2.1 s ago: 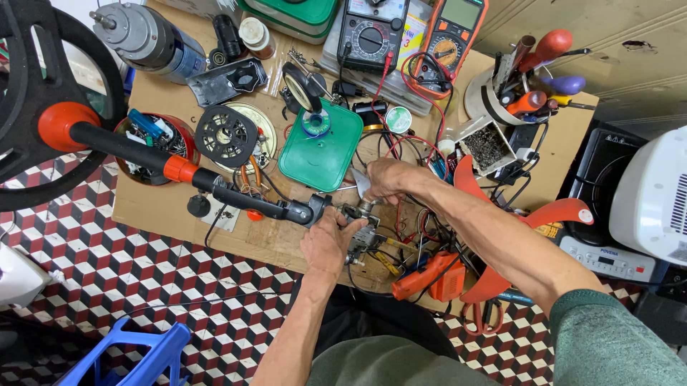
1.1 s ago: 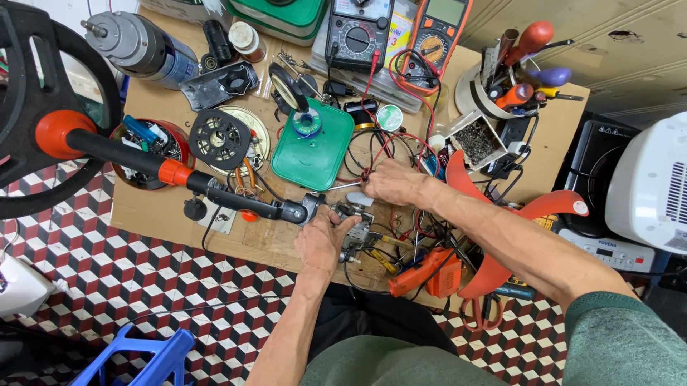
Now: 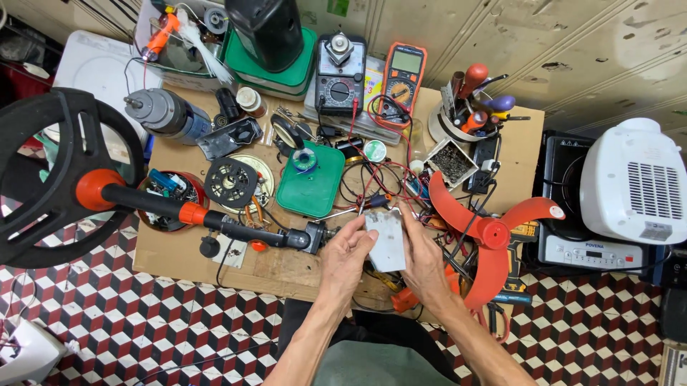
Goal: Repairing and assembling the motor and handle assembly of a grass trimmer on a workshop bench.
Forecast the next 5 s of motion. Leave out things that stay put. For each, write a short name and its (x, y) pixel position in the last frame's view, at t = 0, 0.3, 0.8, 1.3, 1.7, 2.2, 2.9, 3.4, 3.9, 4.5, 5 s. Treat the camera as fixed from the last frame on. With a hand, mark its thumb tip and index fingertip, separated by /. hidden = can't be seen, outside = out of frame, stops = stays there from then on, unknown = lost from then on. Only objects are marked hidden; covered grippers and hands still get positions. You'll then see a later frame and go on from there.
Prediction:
black and orange fan stand with motor: (192, 213) (192, 213) (192, 213) (192, 213) (192, 213) (202, 206) (200, 206) (198, 202) (205, 197) (219, 201) (219, 201)
small light grey sheet: (385, 239) (352, 236) (216, 111) (234, 69) (247, 39) stops
black power cord with plug: (221, 265) (221, 265) (221, 265) (221, 265) (221, 265) (221, 265) (221, 265) (221, 265) (221, 265) (435, 283) (465, 268)
left hand: (374, 235)/(369, 217) (327, 230)/(328, 212) (167, 115)/(170, 104) (214, 50)/(198, 21) (239, 186)/(242, 196) (264, 241)/(266, 243) (263, 240)/(267, 248) (264, 234)/(274, 238) (269, 228)/(272, 232) (316, 253)/(312, 270) (480, 241)/(485, 222)
right hand: (401, 235)/(403, 205) (352, 238)/(342, 243) (237, 194)/(253, 179) (300, 251)/(312, 240) (343, 279)/(333, 296) (316, 302)/(316, 297) (343, 327)/(344, 322) (340, 332)/(341, 327) (346, 333)/(347, 327) (417, 287)/(402, 293) (503, 214)/(520, 209)

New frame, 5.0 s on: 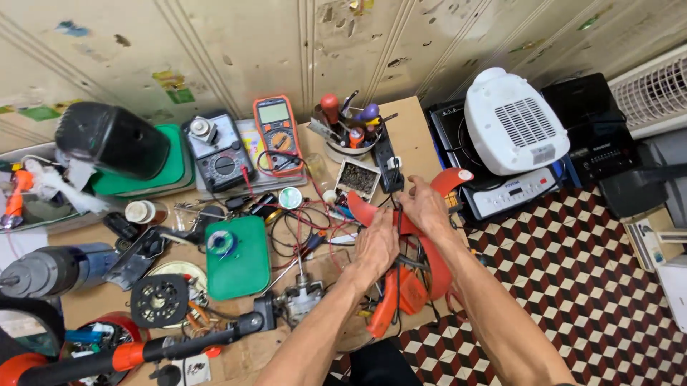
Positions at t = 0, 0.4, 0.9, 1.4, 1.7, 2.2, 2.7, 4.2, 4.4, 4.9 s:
black and orange fan stand with motor: (129, 356) (129, 356) (129, 356) (129, 356) (129, 356) (129, 356) (131, 384) (137, 361) stops
red three-blade fan propeller: (409, 220) (409, 220) (409, 220) (413, 223) (450, 198) (493, 115) (486, 183) stops
black power cord with plug: (398, 263) (405, 236) (424, 227) (356, 242) (354, 248) (278, 321) outside hidden hidden hidden
left hand: (395, 230)/(390, 209) (388, 198)/(384, 177) (389, 199)/(381, 175) (355, 233)/(362, 237) (345, 230)/(351, 231) (389, 281)/(379, 265) (233, 368)/(237, 349) (257, 345)/(244, 313) stops
right hand: (402, 192)/(414, 178) (403, 181)/(408, 184) (427, 179)/(424, 182) (416, 251)/(436, 220) (448, 232)/(476, 201) (493, 143)/(501, 123) (354, 307)/(355, 294) (333, 319)/(337, 304) (329, 315)/(332, 292) (323, 322)/(338, 296)

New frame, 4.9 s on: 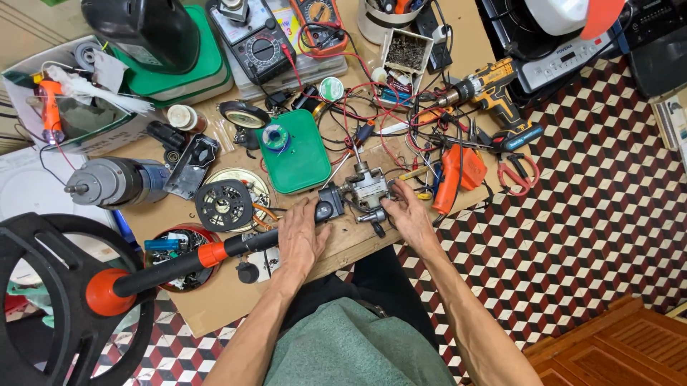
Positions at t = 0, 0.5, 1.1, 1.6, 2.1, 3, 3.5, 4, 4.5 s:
black and orange fan stand with motor: (211, 254) (241, 224) (298, 166) (224, 219) (140, 295) outside outside outside outside
left hand: (327, 226)/(313, 198) (340, 220)/(319, 184) (337, 218)/(314, 185) (284, 242)/(292, 252) (267, 230)/(274, 230) (272, 255)/(277, 247) (275, 278)/(284, 264) (291, 275)/(291, 267) (286, 264)/(289, 254)
right hand: (388, 202)/(396, 180) (362, 192)/(381, 172) (357, 191)/(375, 174) (362, 187)/(376, 176) (361, 198)/(377, 185) (371, 219)/(386, 180) (368, 247)/(382, 190) (383, 237)/(392, 177) (375, 257)/(391, 225)

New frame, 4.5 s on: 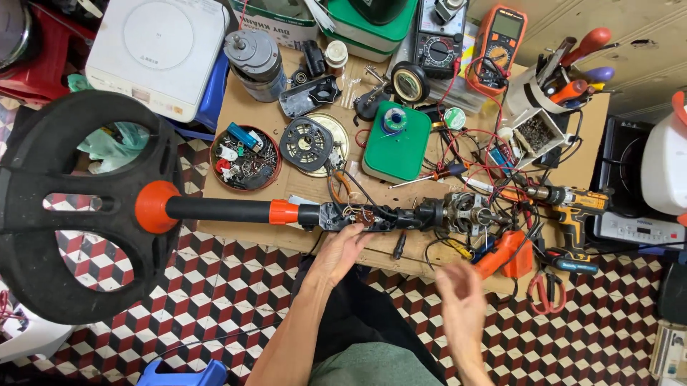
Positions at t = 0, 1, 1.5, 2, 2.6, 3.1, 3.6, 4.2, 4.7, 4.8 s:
black and orange fan stand with motor: (283, 212) (302, 198) (312, 203) (300, 199) (300, 198) (298, 201) stops
left hand: (359, 224)/(364, 220) (368, 220)/(371, 217) (348, 178)/(342, 155) (345, 205)/(350, 198) (342, 219)/(342, 191) (339, 218)/(335, 197) (332, 219)/(333, 200) (339, 217)/(336, 202) (337, 216)/(342, 194) (339, 217)/(343, 195)
right hand: (437, 274)/(458, 260) (408, 210)/(406, 211) (403, 212)/(402, 211) (405, 211)/(404, 211) (400, 212)/(388, 215) (390, 220)/(387, 225) (383, 222)/(383, 222) (372, 226)/(376, 223) (387, 231)/(389, 224) (388, 228)/(391, 221)

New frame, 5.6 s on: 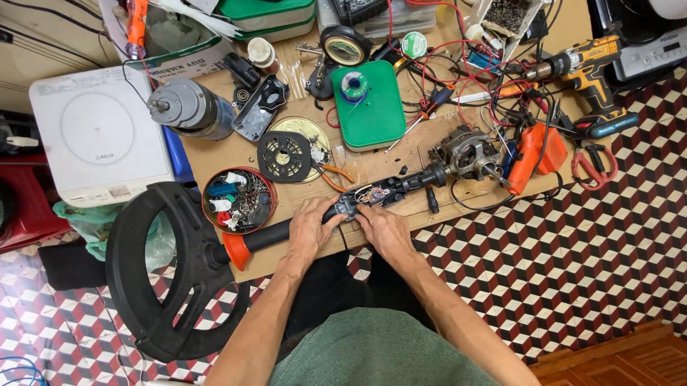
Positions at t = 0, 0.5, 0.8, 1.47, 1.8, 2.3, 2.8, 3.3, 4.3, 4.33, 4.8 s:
left hand: (344, 219)/(336, 196) (344, 217)/(330, 194) (343, 220)/(337, 193) (353, 223)/(346, 189) (353, 222)/(346, 190) (353, 223)/(347, 189) (354, 223)/(346, 189) (353, 222)/(348, 191) (334, 205)/(328, 178) (332, 201)/(329, 180) (339, 196)/(344, 198)
right hand: (358, 216)/(360, 207) (358, 212)/(369, 211) (361, 210)/(370, 212) (381, 208)/(382, 204) (384, 209)/(379, 201) (382, 206)/(381, 206) (393, 199)/(386, 202) (392, 196)/(392, 204) (388, 204)/(385, 203) stops

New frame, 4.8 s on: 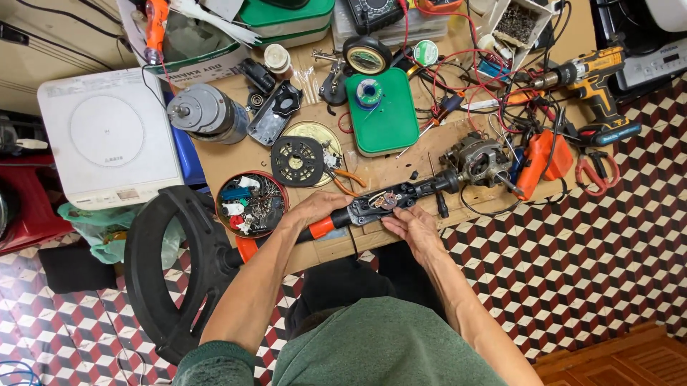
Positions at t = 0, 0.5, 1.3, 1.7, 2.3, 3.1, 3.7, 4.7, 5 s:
left hand: (350, 200)/(354, 202) (355, 207)/(359, 207) (350, 205)/(355, 203) (349, 220)/(348, 203) (357, 232)/(348, 206) (353, 228)/(347, 209) (351, 222)/(347, 218) (354, 216)/(343, 201) (355, 219)/(346, 206)
right hand: (398, 207)/(396, 210) (392, 210)/(394, 210) (391, 210)/(394, 209) (400, 223)/(393, 227) (364, 208)/(362, 206) (365, 215)/(363, 210) (368, 211)/(366, 209) (452, 240)/(451, 230) (416, 244)/(413, 236)

